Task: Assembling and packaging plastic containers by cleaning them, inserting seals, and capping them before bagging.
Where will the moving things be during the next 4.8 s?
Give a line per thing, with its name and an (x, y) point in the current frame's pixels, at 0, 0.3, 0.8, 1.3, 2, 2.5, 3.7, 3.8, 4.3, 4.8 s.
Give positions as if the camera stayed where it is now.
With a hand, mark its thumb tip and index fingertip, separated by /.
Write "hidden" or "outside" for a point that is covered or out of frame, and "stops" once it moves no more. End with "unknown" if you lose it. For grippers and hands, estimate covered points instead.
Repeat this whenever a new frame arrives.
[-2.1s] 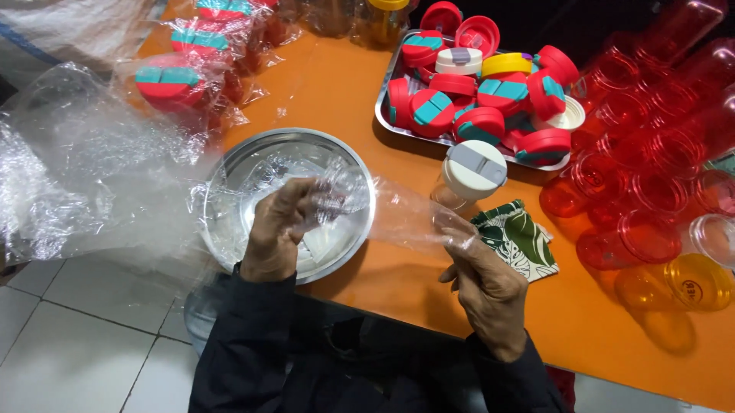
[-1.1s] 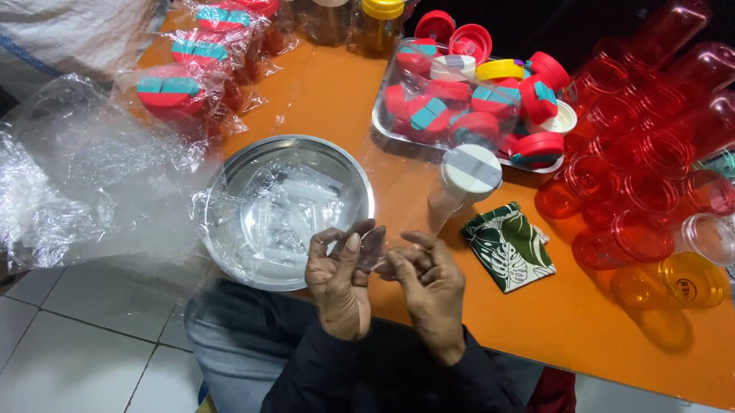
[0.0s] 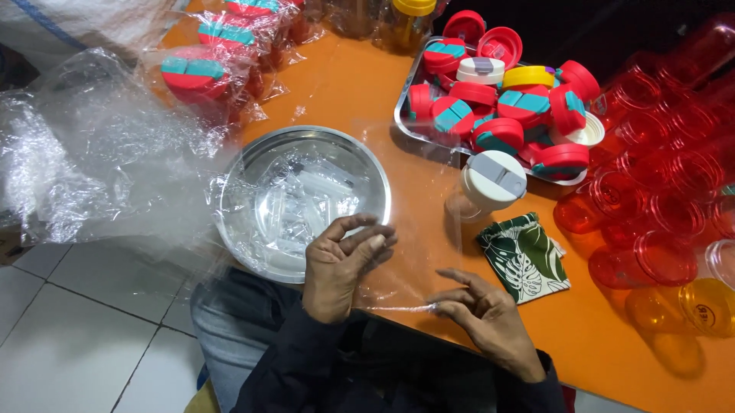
clear bottle with white and grey lid: (487, 187) (487, 187) (487, 187) (487, 187) (487, 187) (487, 187) (487, 187) (482, 185) (504, 181) (539, 166)
clear plastic bag: (408, 224) (438, 271) (434, 300) (459, 279) (469, 269) (449, 255) (433, 292) (435, 291) (438, 299) (459, 288)
left hand: (381, 240)/(376, 221) (413, 290)/(411, 266) (421, 277)/(419, 259) (427, 311)/(426, 302) (416, 312)/(417, 303) (404, 292)/(402, 270) (419, 255)/(434, 225) (418, 252)/(432, 224) (436, 241)/(434, 246) (463, 227)/(458, 235)
right hand: (438, 303)/(436, 270) (493, 259)/(474, 245) (498, 265)/(473, 265) (541, 242)/(524, 242) (513, 259)/(515, 245) (489, 262)/(490, 247) (471, 217)/(535, 171) (453, 209)/(513, 153) (478, 189)/(534, 144) (514, 180)/(579, 119)

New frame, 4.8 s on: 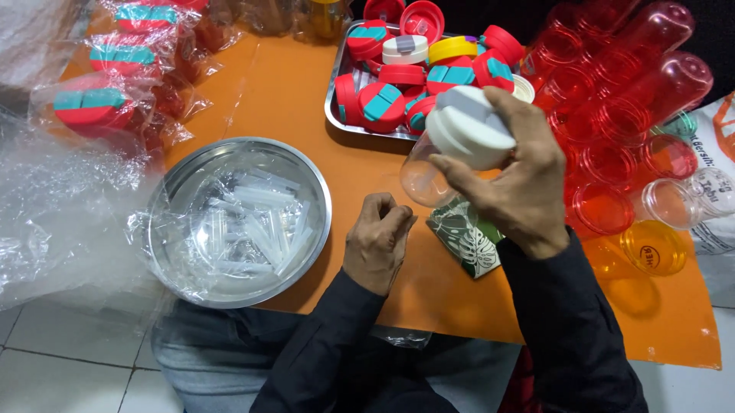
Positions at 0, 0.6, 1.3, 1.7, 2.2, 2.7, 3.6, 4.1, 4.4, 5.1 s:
clear bottle with white and grey lid: (458, 142) (444, 159) (447, 151) (442, 147) (439, 144) (435, 143) (424, 136) (429, 138) (425, 152) (420, 158)
clear plastic bag: (413, 275) (411, 262) (408, 262) (409, 262) (404, 254) (399, 260) (396, 238) (402, 225) (406, 221) (411, 191)
left hand: (409, 213)/(405, 223) (439, 217)/(394, 167) (443, 211)/(396, 163) (439, 216)/(361, 144) (431, 206)/(337, 148) (423, 207)/(388, 166) (426, 200)/(356, 132) (440, 192)/(367, 127) (440, 191)/(361, 121) (438, 195)/(370, 108)
right hand: (435, 160)/(486, 89) (419, 173)/(455, 104) (418, 165)/(474, 100) (420, 158)/(461, 101) (411, 159)/(466, 93) (411, 159)/(454, 90) (400, 157)/(440, 85) (407, 158)/(442, 87) (409, 177)/(428, 102) (405, 191)/(419, 108)

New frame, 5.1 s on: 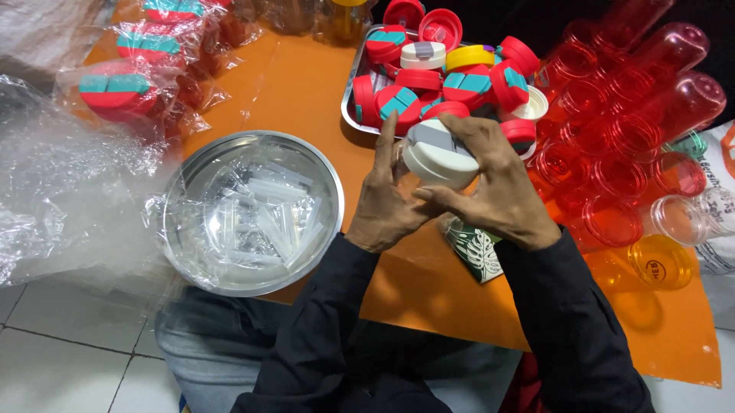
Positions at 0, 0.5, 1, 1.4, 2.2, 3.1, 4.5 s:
clear bottle with white and grey lid: (438, 163) (447, 168) (432, 177) (422, 191) (428, 206) (428, 196) (430, 194)
clear plastic bag: (427, 195) (433, 199) (426, 197) (422, 212) (427, 224) (418, 213) (430, 209)
left hand: (453, 200)/(392, 111) (447, 232)/(409, 137) (444, 197)/(410, 131) (441, 224)/(404, 141) (431, 208)/(412, 172) (409, 162)/(406, 167) (435, 212)/(431, 186)
right hand: (421, 195)/(440, 114) (431, 174)/(448, 116) (413, 198)/(424, 133) (440, 183)/(436, 141) (459, 185)/(457, 180) (422, 214)/(432, 184) (466, 176)/(478, 162)

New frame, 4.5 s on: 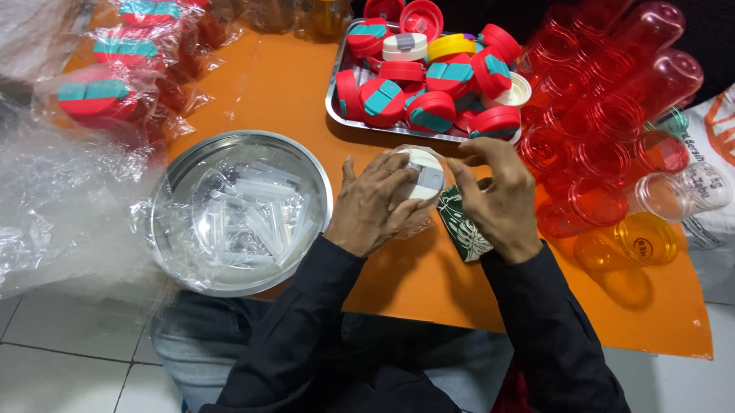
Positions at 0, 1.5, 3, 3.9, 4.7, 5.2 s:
clear plastic bag: (416, 197) (405, 187) (415, 167) (401, 181) (400, 189) (404, 191)
left hand: (421, 201)/(416, 175) (368, 156)/(369, 155) (408, 191)/(391, 144) (391, 164)/(387, 150) (358, 120)/(371, 159) (390, 192)/(376, 172)
right hand: (449, 162)/(461, 147) (465, 169)/(460, 188) (410, 226)/(444, 135) (427, 180)/(429, 157) (446, 195)/(434, 189) (434, 200)/(443, 191)

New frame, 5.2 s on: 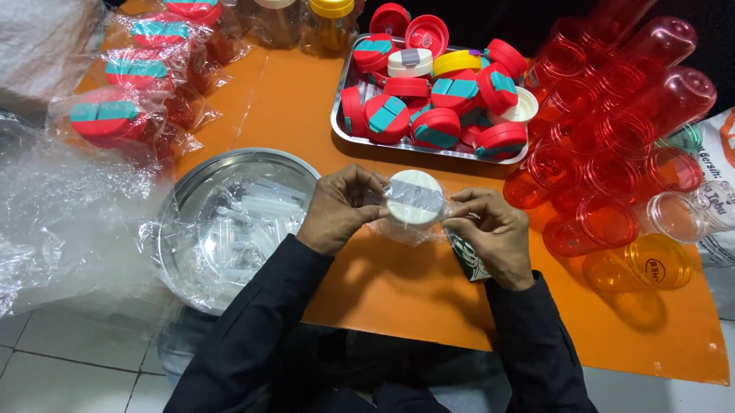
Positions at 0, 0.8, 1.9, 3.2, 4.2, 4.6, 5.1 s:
clear bottle with white and grey lid: (412, 203) (411, 207) (412, 214) (413, 229) (293, 5) (290, 27) (304, 37)
clear plastic bag: (411, 210) (409, 213) (412, 214) (411, 232) (288, 7) (289, 26) (301, 36)
left hand: (397, 211)/(383, 190) (375, 213)/(384, 213) (431, 247)/(393, 189) (396, 252)/(408, 195) (276, 27)/outside (271, 51)/outside (289, 69)/(292, 20)
right hand: (441, 220)/(451, 211) (429, 233)/(434, 181) (429, 271)/(449, 228) (408, 263)/(404, 192) (281, 26)/outside (281, 50)/(301, 3) (286, 59)/(312, 21)

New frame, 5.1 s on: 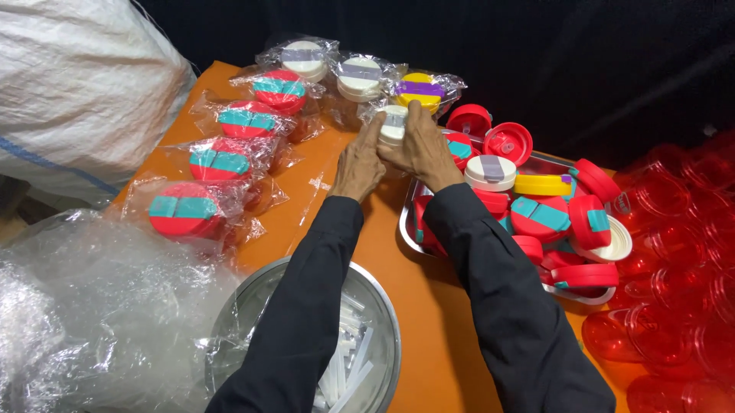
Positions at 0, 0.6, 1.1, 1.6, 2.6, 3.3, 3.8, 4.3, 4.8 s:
bagged red bottle with red and teal lid: (281, 95) (281, 95) (281, 95) (281, 95) (297, 103) (295, 99) (297, 97) (303, 97) (301, 116)
left hand: (373, 157)/(385, 113) (372, 163)/(381, 115) (362, 160)/(369, 109) (322, 93)/(315, 75) (320, 65)/(300, 52) (289, 74)/(270, 74) (286, 85)/(281, 86) (294, 84)/(283, 91) (291, 93)/(283, 82)
right hand: (372, 149)/(405, 115) (387, 157)/(398, 111) (381, 163)/(397, 102) (363, 133)/(387, 95) (354, 113)/(361, 82) (330, 124)/(336, 94) (310, 150)/(306, 113) (317, 152)/(312, 116) (340, 175)/(340, 174)

